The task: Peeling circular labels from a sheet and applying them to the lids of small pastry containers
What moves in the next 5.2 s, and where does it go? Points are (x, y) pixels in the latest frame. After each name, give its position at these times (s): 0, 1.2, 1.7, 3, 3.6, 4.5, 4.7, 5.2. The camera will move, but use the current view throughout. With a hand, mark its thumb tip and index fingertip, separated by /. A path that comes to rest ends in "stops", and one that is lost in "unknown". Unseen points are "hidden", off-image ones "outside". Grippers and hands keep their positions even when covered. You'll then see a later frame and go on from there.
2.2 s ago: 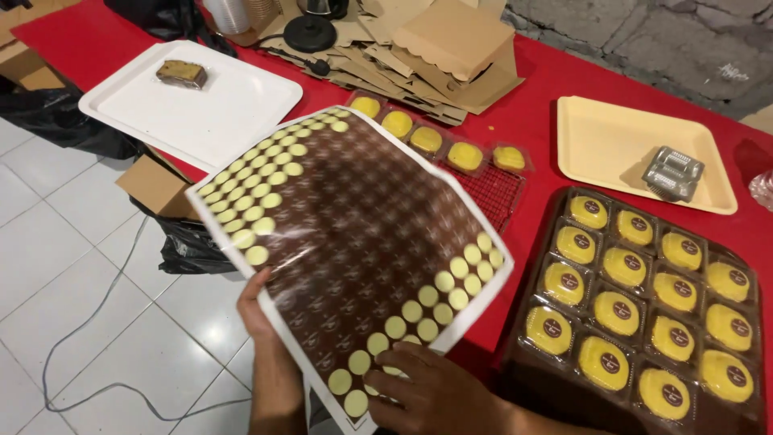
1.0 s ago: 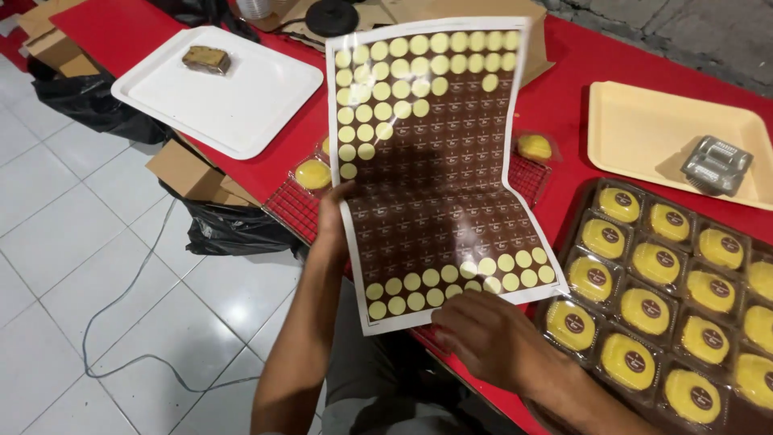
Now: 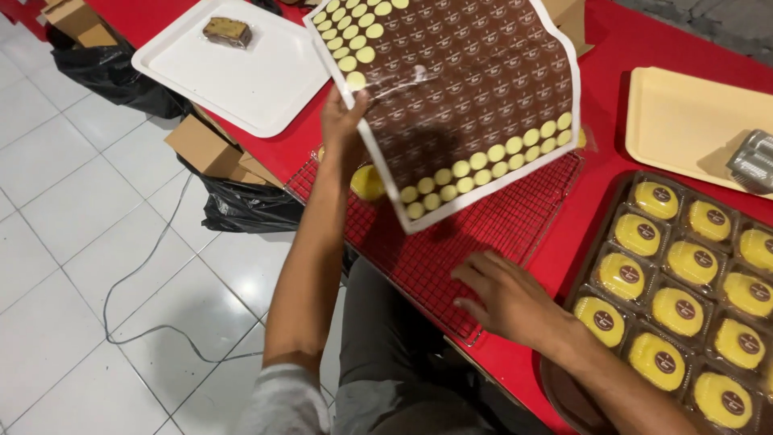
brown and yellow label sheet: (449, 66) (450, 127) (450, 129) (475, 157) (473, 161) (456, 156) stops
clear container with yellow pastry: (368, 184) (368, 184) (366, 193) (409, 236) stops
left hand: (375, 97)/(362, 86) (376, 227)/(360, 209) (393, 212)/(349, 184) (465, 274)/(448, 242) (503, 283)/(491, 250) (465, 261)/(468, 252) (461, 260)/(467, 252) (461, 252)/(461, 243)
right hand: (456, 305)/(454, 279) (445, 298)/(441, 275) (461, 243)/(466, 233) (465, 287)/(471, 281) (486, 263)/(483, 241) (467, 249)/(467, 232) (470, 245)/(465, 233) (462, 245)/(465, 236)

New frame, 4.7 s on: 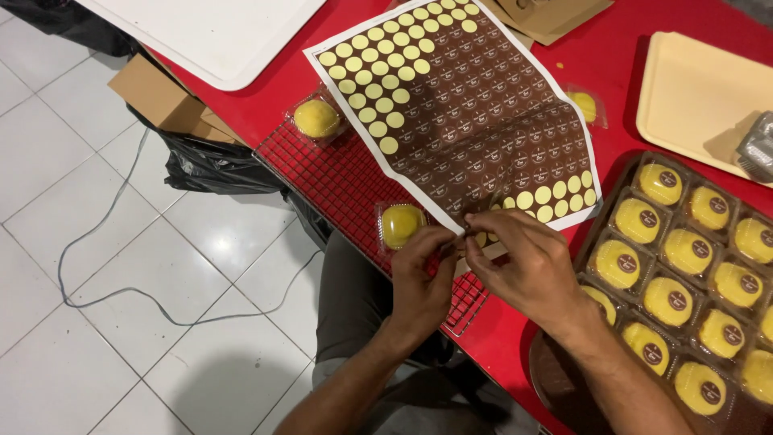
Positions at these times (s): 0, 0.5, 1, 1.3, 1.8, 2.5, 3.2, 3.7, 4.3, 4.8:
brown and yellow label sheet: (465, 130) (468, 129) (473, 129) (470, 133) (468, 133) (469, 136) (469, 135) (471, 118) (424, 99) (436, 68)
round brown label: (463, 228) (463, 228) (463, 228) (465, 229) (468, 229) (480, 234) (484, 218) (487, 221) stops
left hand: (459, 251)/(466, 243) (459, 241)/(459, 231) (463, 245)/(467, 235) (461, 251)/(469, 244) (465, 233)/(469, 223) (475, 240)/(474, 238) (454, 228)/(446, 211) (408, 195)/(399, 149) (378, 183)/(368, 133) (365, 116)/(400, 58)
right hand: (471, 236)/(467, 223) (463, 236)/(468, 227) (468, 240)/(472, 232) (473, 240)/(465, 234) (471, 239)/(472, 226) (486, 244)/(484, 230) (495, 225)/(503, 221) (502, 226)/(504, 235) (500, 225)/(507, 220) (504, 225)/(509, 216)

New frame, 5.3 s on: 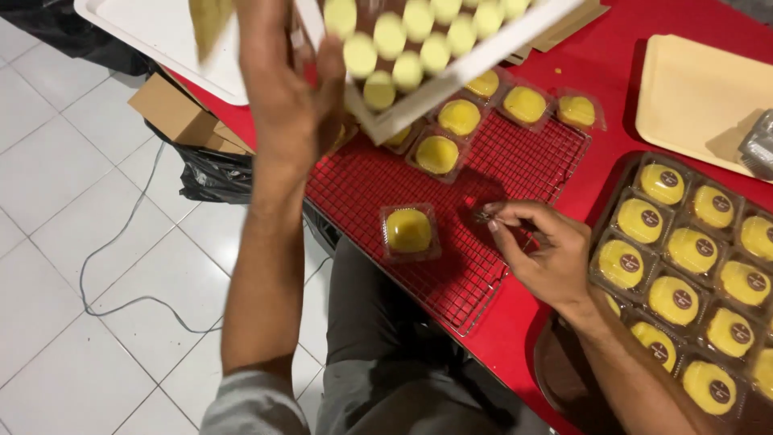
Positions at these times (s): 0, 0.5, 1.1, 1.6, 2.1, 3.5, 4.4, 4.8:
brown and yellow label sheet: (405, 24) (406, 76) stops
clear container with yellow pastry: (409, 231) (409, 231) (409, 231) (409, 231) (409, 231) (472, 226) (483, 233) (485, 233)
round brown label: (481, 215) (470, 213) (469, 218) (468, 236) (460, 241) (475, 241) (469, 241) (468, 242)
left hand: (332, 20)/outside (352, 138)/(315, 88) (463, 221)/(460, 218) (462, 234)/(468, 233) (452, 247)/(452, 218) (450, 221)/(450, 182) (481, 265)/(465, 189) (483, 262)/(465, 187)
right hand: (494, 220)/(496, 212) (477, 218)/(479, 207) (478, 249)/(486, 224) (477, 242)/(481, 223) (469, 246)/(480, 224) (486, 245)/(493, 224) (480, 244)/(494, 237) (479, 242)/(496, 240)

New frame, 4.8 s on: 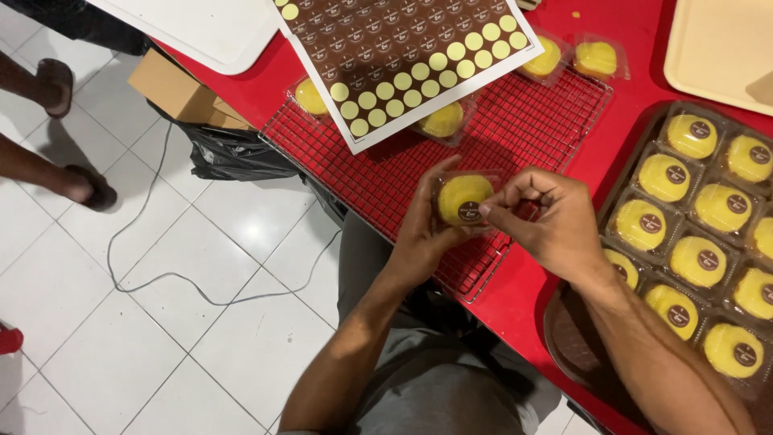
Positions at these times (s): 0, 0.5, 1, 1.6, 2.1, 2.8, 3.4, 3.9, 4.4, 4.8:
clear container with yellow pastry: (466, 201) (466, 201) (465, 202) (465, 202) (463, 202) (470, 208) (475, 214) (535, 240) (609, 320) (591, 339)
round brown label: (470, 211) (468, 211) (466, 212) (465, 210) (464, 210) (470, 215) (475, 221) (536, 246) (624, 328) (603, 340)
left hand: (485, 233)/(465, 152) (479, 229)/(461, 156) (479, 224)/(461, 160) (467, 213)/(460, 166) (469, 211)/(459, 163) (465, 213)/(466, 166) (480, 226)/(474, 174) (542, 266)/(540, 196) (604, 351)/(642, 278) (573, 347)/(629, 311)
right hand: (482, 211)/(499, 209) (479, 212)/(502, 212) (482, 209)/(504, 211) (478, 212)/(500, 211) (482, 214)/(501, 208) (472, 217)/(503, 199) (487, 235)/(510, 204) (569, 253)/(598, 250) (613, 372)/(648, 298) (594, 386)/(621, 316)

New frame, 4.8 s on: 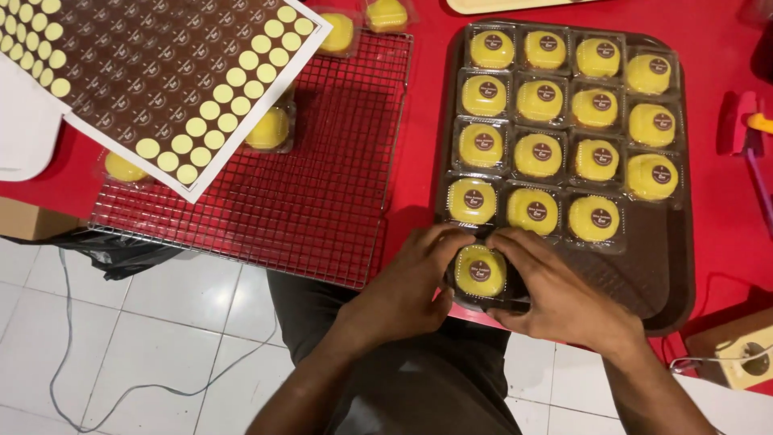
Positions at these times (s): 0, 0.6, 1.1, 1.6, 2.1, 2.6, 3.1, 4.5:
brown and yellow label sheet: (147, 58) (147, 58) (147, 58) (148, 91) (181, 113) (185, 92) (193, 94) (167, 106)
round brown label: hidden hidden hidden hidden hidden (234, 176) (249, 175) (284, 163)
left hand: (444, 294)/(473, 239) (355, 225)/(344, 184) (187, 194)/(128, 192) (219, 228)/(187, 185) (205, 233)/(188, 205) (234, 197)/(218, 167) (245, 188)/(216, 158) (89, 210)/(12, 175)
right hand: (489, 315)/(486, 243) (428, 264)/(408, 225) (291, 151)/(282, 120) (313, 171)/(288, 147) (305, 248)/(306, 233) (258, 195)/(240, 181) (262, 192)/(251, 172) (311, 163)/(303, 163)

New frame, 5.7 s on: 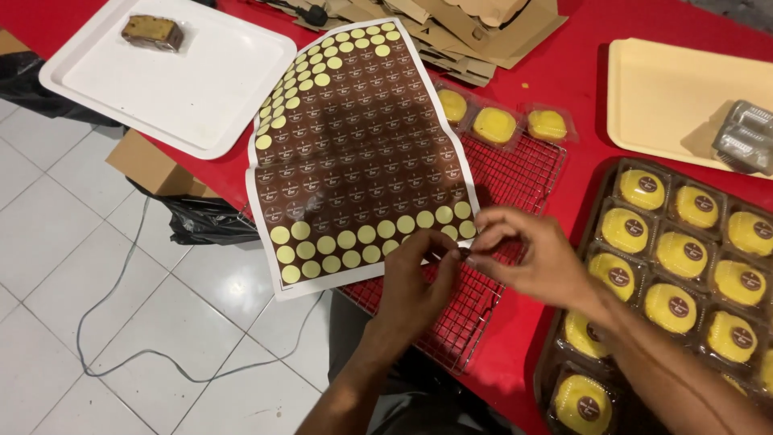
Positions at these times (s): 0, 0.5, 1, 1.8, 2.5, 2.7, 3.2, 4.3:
clear container with yellow pastry: (494, 126) (493, 133) (476, 272) (468, 291) (472, 289) (473, 296) (477, 291) (478, 300)
round brown label: (464, 254) (452, 260) (428, 264) (468, 284) (482, 284) (485, 291) (500, 290) (497, 304)
left hand: (457, 252)/(458, 248) (444, 268)/(447, 253) (419, 266)/(421, 258) (457, 285)/(463, 272) (475, 320)/(448, 280) (480, 312)/(460, 268) (472, 306)/(465, 254) (450, 280)/(476, 251)
right hand: (472, 266)/(472, 229) (495, 163)/(506, 125) (487, 310)/(485, 265) (479, 287)/(480, 266) (493, 290)/(503, 270) (498, 295)/(509, 278) (510, 296)/(526, 280) (509, 310)/(519, 293)

